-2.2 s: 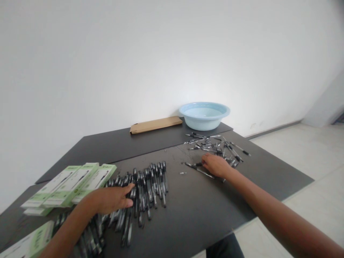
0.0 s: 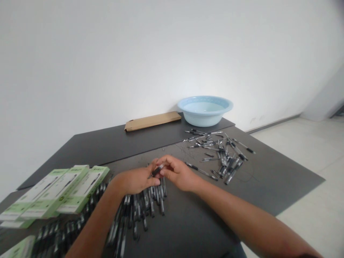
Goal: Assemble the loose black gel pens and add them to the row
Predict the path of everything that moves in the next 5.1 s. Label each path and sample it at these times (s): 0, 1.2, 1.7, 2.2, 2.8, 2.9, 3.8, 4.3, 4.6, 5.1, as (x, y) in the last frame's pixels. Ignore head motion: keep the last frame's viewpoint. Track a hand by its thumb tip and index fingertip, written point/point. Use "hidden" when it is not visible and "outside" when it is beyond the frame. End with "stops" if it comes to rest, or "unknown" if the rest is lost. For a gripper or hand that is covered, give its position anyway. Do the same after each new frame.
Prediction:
clear pen barrel with black grip: (157, 171) (149, 179) (148, 179) (150, 183) (145, 180) (144, 180) (138, 179) stops
thin black ink refill: hidden hidden hidden (199, 144) (181, 149) (181, 150) (165, 147) (161, 149) stops
right hand: (161, 172)/(158, 167) (214, 158)/(214, 158) (212, 158)/(213, 159) (201, 149)/(202, 150) (185, 152)/(185, 151) (186, 152)/(185, 151) (164, 137)/(167, 140) (162, 143)/(165, 144) (162, 144)/(164, 145) (161, 145)/(162, 146)

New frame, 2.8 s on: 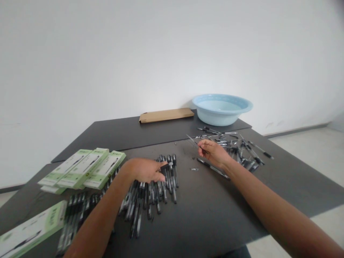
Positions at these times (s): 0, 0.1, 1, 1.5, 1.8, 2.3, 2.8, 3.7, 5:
clear pen barrel with black grip: (164, 166) (164, 166) (160, 164) (159, 164) (159, 164) (158, 163) (158, 164) (157, 163) (155, 162)
thin black ink refill: (196, 143) (197, 144) (186, 137) (183, 139) (183, 139) (181, 140) (181, 141) (180, 142) (174, 150)
left hand: (164, 179)/(165, 165) (164, 179)/(165, 168) (161, 177)/(159, 179) (160, 176)/(159, 175) (160, 176)/(162, 168) (160, 176)/(163, 167) (159, 176)/(162, 167) (158, 175)/(161, 168) (157, 174)/(159, 167)
right hand: (201, 146)/(200, 145) (202, 146)/(200, 146) (187, 128)/(188, 132) (185, 133)/(187, 135) (185, 134)/(185, 136) (184, 135)/(184, 136) (183, 135)/(184, 137) (182, 139)/(183, 138) (176, 153)/(177, 150)

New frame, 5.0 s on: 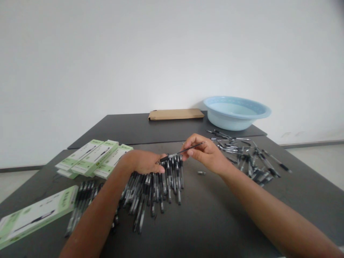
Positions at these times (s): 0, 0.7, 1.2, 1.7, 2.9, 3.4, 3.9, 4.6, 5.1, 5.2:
right hand: (188, 152)/(188, 149) (179, 161)/(177, 155) (183, 172)/(178, 168) (211, 156)/(211, 156) (202, 162)/(200, 161) (202, 159)/(201, 157) (195, 146)/(195, 145) unknown

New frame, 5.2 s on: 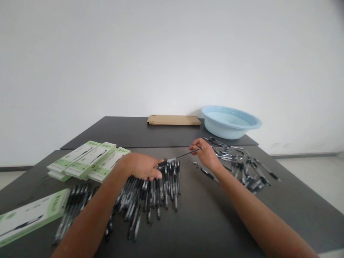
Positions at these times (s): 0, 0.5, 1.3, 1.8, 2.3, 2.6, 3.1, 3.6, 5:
clear pen barrel with black grip: (162, 164) (163, 165) (164, 166) (165, 167) (165, 167) (166, 167) (166, 168) (167, 170) (170, 171)
thin black ink refill: (187, 154) (188, 155) (191, 157) (191, 157) (189, 159) (188, 160) (186, 162) (184, 164) hidden
small silver pen tip: hidden (212, 147) (213, 150) (211, 151) (208, 153) (206, 154) (203, 157) (200, 160) (190, 167)
left hand: (160, 176)/(156, 181) (162, 176)/(156, 181) (164, 178)/(158, 182) (164, 178)/(158, 182) (163, 178)/(159, 182) (164, 178)/(161, 180) (166, 179)/(163, 179) (166, 181)/(166, 174) (168, 183)/(168, 173)
right hand: (194, 146)/(193, 146) (212, 149)/(212, 146) (213, 152)/(211, 150) (211, 153)/(209, 151) (207, 155)/(205, 153) (206, 156)/(204, 154) (202, 159)/(199, 158) (199, 162)/(196, 160) (190, 171)/(187, 170)

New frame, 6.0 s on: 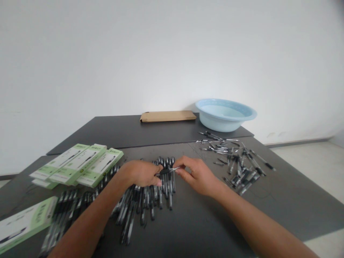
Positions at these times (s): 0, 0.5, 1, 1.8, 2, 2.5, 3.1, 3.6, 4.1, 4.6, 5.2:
left hand: (159, 185)/(161, 174) (159, 185)/(161, 174) (160, 186)/(161, 176) (161, 186)/(161, 178) (160, 186)/(161, 178) (161, 186)/(162, 176) (161, 187)/(161, 178) (161, 187)/(161, 179) stops
right hand: (178, 171)/(174, 171) (177, 173)/(175, 172) (177, 174)/(174, 173) (177, 176)/(175, 173) (176, 176)/(175, 174) (176, 177)/(175, 175) (178, 178)/(173, 172) (177, 178)/(175, 175) (177, 178)/(175, 176) (176, 179)/(173, 173) (179, 178)/(175, 175)

